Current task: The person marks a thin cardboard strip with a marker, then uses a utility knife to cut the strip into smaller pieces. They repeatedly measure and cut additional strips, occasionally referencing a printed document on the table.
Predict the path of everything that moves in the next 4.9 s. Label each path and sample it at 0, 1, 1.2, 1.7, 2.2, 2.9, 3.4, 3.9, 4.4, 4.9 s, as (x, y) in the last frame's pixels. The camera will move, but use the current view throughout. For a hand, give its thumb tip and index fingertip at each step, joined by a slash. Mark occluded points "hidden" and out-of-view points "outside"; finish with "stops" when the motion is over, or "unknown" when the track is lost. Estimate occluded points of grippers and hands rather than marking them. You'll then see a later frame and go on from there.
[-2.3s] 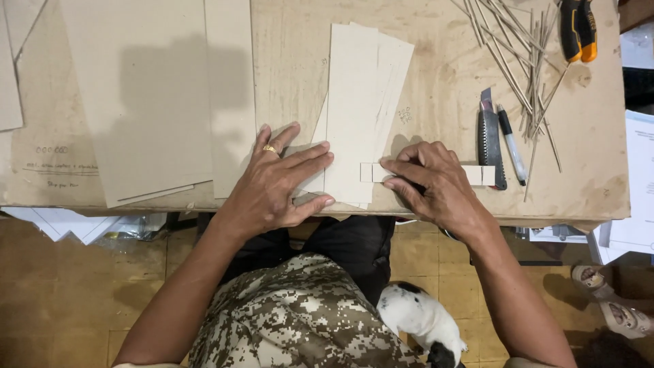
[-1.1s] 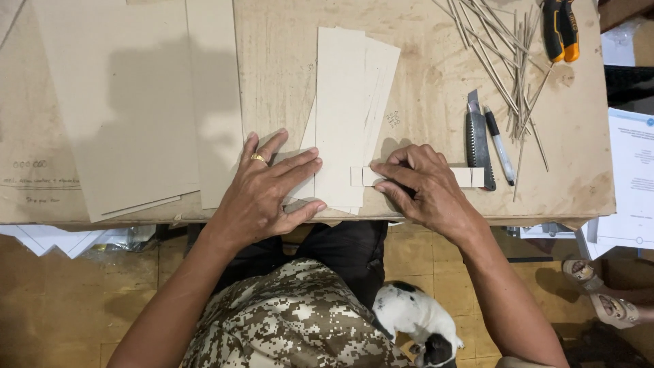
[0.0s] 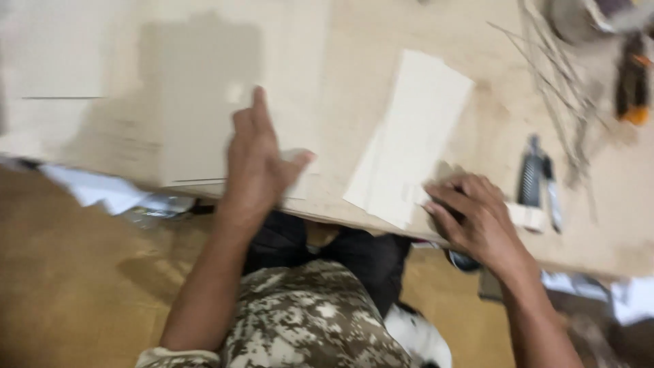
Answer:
long wide cardboard strip: (296, 90) (325, 98) (363, 112) (406, 115) stops
left hand: (312, 156)/(255, 88) (317, 149)/(306, 120) (354, 168)/(335, 125) (386, 165)/(378, 127) (401, 237)/(407, 194) (393, 226)/(395, 200) stops

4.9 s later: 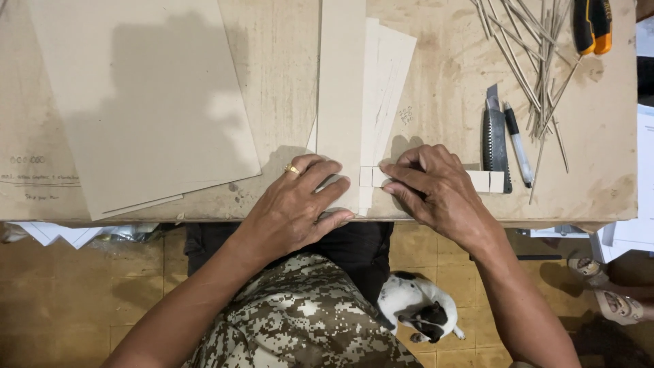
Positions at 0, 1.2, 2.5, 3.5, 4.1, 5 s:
thin cardboard strip with marked lines: (432, 179) (476, 116) (434, 32) stops
left hand: (349, 214)/(347, 186) (339, 189)/(349, 149) (344, 187)/(364, 94) (346, 192)/(366, 92) stops
right hand: (386, 187)/(383, 173) (432, 120)/(423, 93) (392, 43)/(387, 22) (393, 40)/(388, 21) (392, 43)/(388, 25) (393, 43)/(390, 28)

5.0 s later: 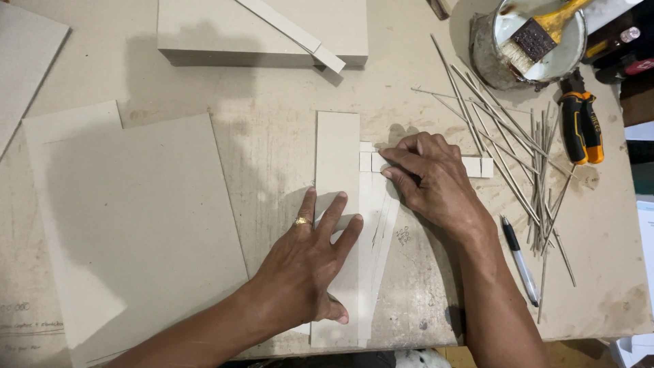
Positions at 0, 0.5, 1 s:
thin cardboard strip with marked lines: (426, 165) (429, 166) (437, 321)
right hand: (385, 173)/(382, 154) (389, 170)/(386, 152) (398, 334)/(389, 311)

